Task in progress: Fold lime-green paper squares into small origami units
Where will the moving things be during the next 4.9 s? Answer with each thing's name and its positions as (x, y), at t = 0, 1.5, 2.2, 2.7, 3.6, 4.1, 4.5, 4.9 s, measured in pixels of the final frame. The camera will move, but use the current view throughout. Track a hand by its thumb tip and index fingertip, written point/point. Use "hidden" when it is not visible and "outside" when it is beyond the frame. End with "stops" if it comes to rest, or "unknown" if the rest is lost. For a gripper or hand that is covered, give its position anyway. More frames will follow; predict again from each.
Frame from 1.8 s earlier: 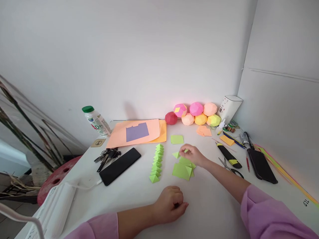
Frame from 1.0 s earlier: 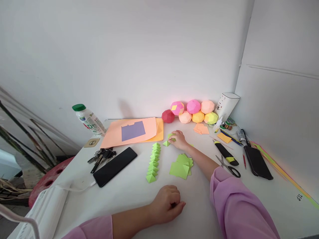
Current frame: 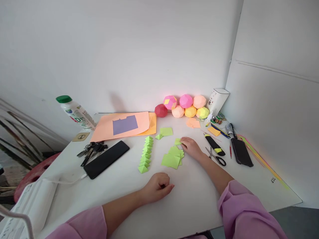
lime-green paper square: (178, 142) (177, 164) (172, 173) (171, 171) (172, 170) (172, 170) stops
left hand: (173, 185)/(162, 190) (169, 168)/(166, 175) (168, 170)/(175, 177) (173, 174)/(173, 177) (173, 175)/(173, 178) (172, 175)/(173, 178) (174, 177)/(172, 182) (174, 177)/(172, 183)
right hand: (181, 145)/(177, 144) (183, 162)/(181, 165) (176, 172)/(176, 175) (175, 172)/(175, 172) (175, 171)/(176, 175) stops

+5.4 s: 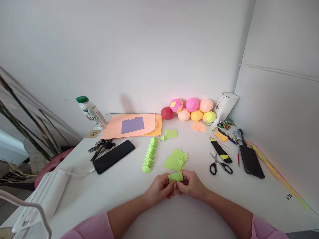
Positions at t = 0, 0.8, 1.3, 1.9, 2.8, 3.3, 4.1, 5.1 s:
lime-green paper square: (175, 177) (174, 175) (179, 171) (177, 174) (177, 178) (173, 174) (175, 172) (174, 171)
left hand: (176, 182)/(173, 187) (176, 180)/(174, 183) (172, 174)/(169, 178) (172, 174)/(173, 173) (174, 177)/(175, 173) (172, 171)/(172, 176) (176, 178)/(176, 181) (176, 176)/(175, 182)
right hand: (177, 185)/(178, 184) (176, 182)/(178, 183) (180, 178)/(182, 179) (179, 175)/(176, 177) (183, 175)/(176, 174) (177, 182)/(175, 179) (178, 176)/(178, 180) (179, 175)/(177, 173)

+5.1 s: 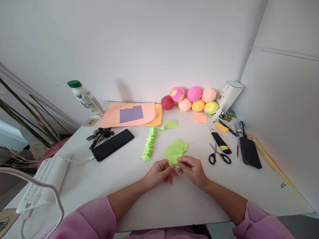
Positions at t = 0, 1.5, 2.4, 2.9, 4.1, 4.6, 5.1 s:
left hand: (176, 165)/(175, 170) (176, 166)/(174, 171) (176, 166)/(173, 171) (176, 167)/(173, 171) (174, 167)/(171, 171) (174, 164)/(172, 170) (174, 165)/(175, 162)
right hand: (179, 164)/(177, 162) (177, 163)/(181, 172) (175, 169)/(175, 170) (181, 170)/(181, 169) (179, 166)/(181, 169) (178, 164)/(178, 165) (177, 164)/(178, 164)

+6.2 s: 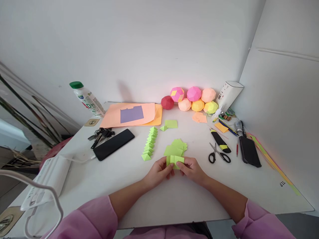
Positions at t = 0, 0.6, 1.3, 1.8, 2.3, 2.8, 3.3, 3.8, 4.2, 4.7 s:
left hand: (175, 163)/(174, 165) (170, 159)/(166, 164) (171, 158)/(169, 162) (172, 160)/(173, 164) (175, 166)/(177, 167) (176, 166)/(176, 167) (175, 164)/(174, 167) (175, 164)/(174, 167) (175, 165)/(174, 169) (176, 166)/(174, 170)
right hand: (177, 162)/(180, 173) (180, 166)/(176, 156) (175, 171)/(173, 168) (176, 167)/(176, 169) (176, 165)/(178, 166) (176, 163)/(178, 166) (177, 161)/(179, 156) (177, 161)/(180, 165) stops

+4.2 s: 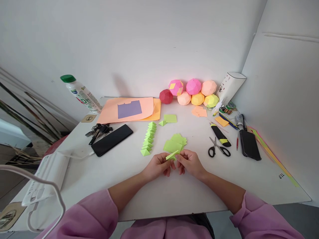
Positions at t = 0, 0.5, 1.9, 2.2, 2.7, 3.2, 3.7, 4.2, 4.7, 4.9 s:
right hand: (177, 155)/(179, 160) (177, 154)/(180, 160) (177, 166)/(177, 165) (180, 163)/(180, 162) (180, 163)/(180, 162) (181, 163)/(181, 162) (181, 161)/(182, 160) (181, 160)/(183, 159) stops

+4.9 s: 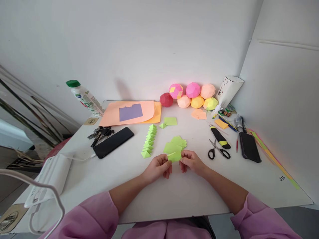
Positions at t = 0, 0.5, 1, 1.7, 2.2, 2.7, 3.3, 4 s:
lime-green paper square: (174, 156) (174, 156) (174, 154) (174, 156) (175, 161) (177, 162) (174, 161) (173, 161)
left hand: (174, 161)/(169, 164) (173, 159)/(169, 163) (173, 160)/(168, 164) (171, 156)/(165, 157) (173, 159)/(173, 166) (174, 162)/(171, 163) (172, 163)/(177, 155) (175, 164)/(179, 160)
right hand: (181, 161)/(183, 161) (185, 155)/(184, 157) (179, 156)/(180, 163) (178, 165)/(180, 155) (176, 161)/(181, 164) (175, 163)/(180, 163) (177, 162)/(183, 167) (177, 160)/(176, 158)

